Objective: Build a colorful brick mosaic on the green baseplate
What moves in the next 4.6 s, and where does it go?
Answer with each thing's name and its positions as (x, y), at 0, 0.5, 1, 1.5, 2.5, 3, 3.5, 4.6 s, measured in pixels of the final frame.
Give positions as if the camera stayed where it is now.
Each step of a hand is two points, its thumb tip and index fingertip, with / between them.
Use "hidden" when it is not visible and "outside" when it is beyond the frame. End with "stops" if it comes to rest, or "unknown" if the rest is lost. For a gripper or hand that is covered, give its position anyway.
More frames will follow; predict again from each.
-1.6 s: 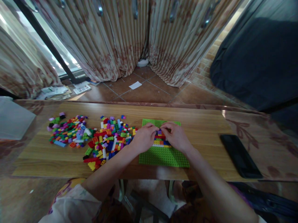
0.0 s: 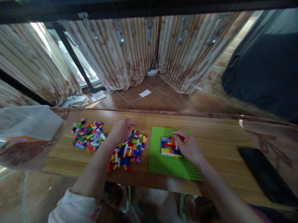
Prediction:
small blue-purple brick: hidden hidden hidden (140, 120) (168, 136) (159, 132) (165, 139) (165, 141)
left hand: (133, 126)/(136, 126) (133, 129)/(138, 128) (134, 124)/(136, 123) (142, 122)/(144, 123) (168, 137)/(169, 136) (159, 134)/(163, 132) (161, 140)/(169, 139) (162, 141)/(169, 142)

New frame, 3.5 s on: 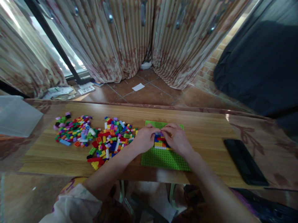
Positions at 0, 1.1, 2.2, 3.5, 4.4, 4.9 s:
left hand: (154, 134)/(162, 134) (155, 135)/(161, 136) (157, 132)/(161, 132) (154, 132)/(158, 124) (124, 127)/(129, 122) (124, 132)/(130, 125)

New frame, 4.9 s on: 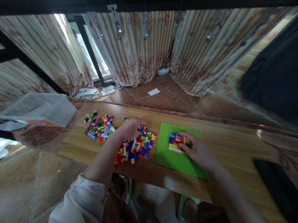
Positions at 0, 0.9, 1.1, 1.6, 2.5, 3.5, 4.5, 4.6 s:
small pink brick: hidden hidden (176, 135) (183, 134) (182, 138) hidden hidden hidden
left hand: (141, 133)/(147, 127) (175, 141)/(179, 133) (177, 141)/(179, 135) (177, 140)/(179, 134) (180, 137)/(178, 141) (172, 136)/(174, 137) (174, 137)/(177, 141) (174, 137)/(177, 141)
right hand: (180, 143)/(177, 135) (179, 138)/(177, 136) (179, 138)/(176, 136) (186, 134)/(183, 134) (187, 135)/(183, 135) (176, 136)/(173, 137) stops

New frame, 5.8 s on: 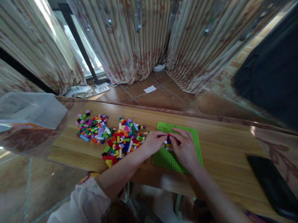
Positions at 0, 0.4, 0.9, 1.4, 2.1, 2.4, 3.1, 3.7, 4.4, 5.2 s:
small white brick: (166, 142) (168, 143) (166, 142) hidden hidden hidden hidden hidden (165, 139) (160, 138)
left hand: (168, 137)/(171, 141) (170, 138)/(173, 142) (169, 137)/(172, 137) (169, 137)/(173, 137) (169, 138)/(174, 139) (169, 138)/(174, 137) (169, 138)/(175, 136) (169, 137)/(173, 135) (168, 134)/(170, 134) (167, 130)/(167, 135)
right hand: (172, 137)/(168, 134) (173, 136)/(170, 135) (181, 132)/(178, 131) (177, 135)/(173, 136) (174, 136)/(169, 131) (176, 133)/(173, 129) (174, 135)/(171, 133) (177, 132)/(172, 131) (174, 133)/(171, 132) (173, 133)/(170, 132)

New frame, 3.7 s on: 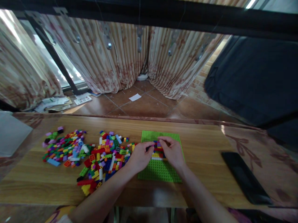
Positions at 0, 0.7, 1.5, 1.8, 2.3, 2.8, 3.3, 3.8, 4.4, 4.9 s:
left hand: (154, 147)/(158, 144) (152, 144)/(154, 143) (150, 141)/(151, 145) (150, 144)/(154, 147) (151, 146)/(157, 144) (152, 146)/(158, 144) (153, 148)/(158, 145) (147, 139)/(153, 140) (152, 145)/(153, 139) (152, 145)/(153, 138)
right hand: (161, 141)/(157, 139) (158, 142)/(156, 141) (156, 143)/(154, 142) (156, 144)/(153, 143) (157, 142)/(155, 141) (157, 142)/(155, 141) (157, 142)/(155, 141) (163, 138)/(159, 136) (153, 144)/(151, 146) (154, 145)/(152, 146)

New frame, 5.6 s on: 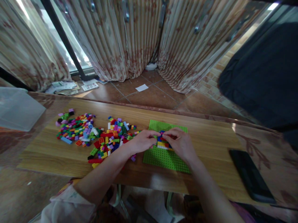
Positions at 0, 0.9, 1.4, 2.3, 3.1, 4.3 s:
left hand: (157, 141)/(162, 137) (157, 144)/(165, 138) (157, 144)/(166, 136) (158, 144)/(166, 137) (157, 136)/(159, 125) (155, 134)/(160, 134)

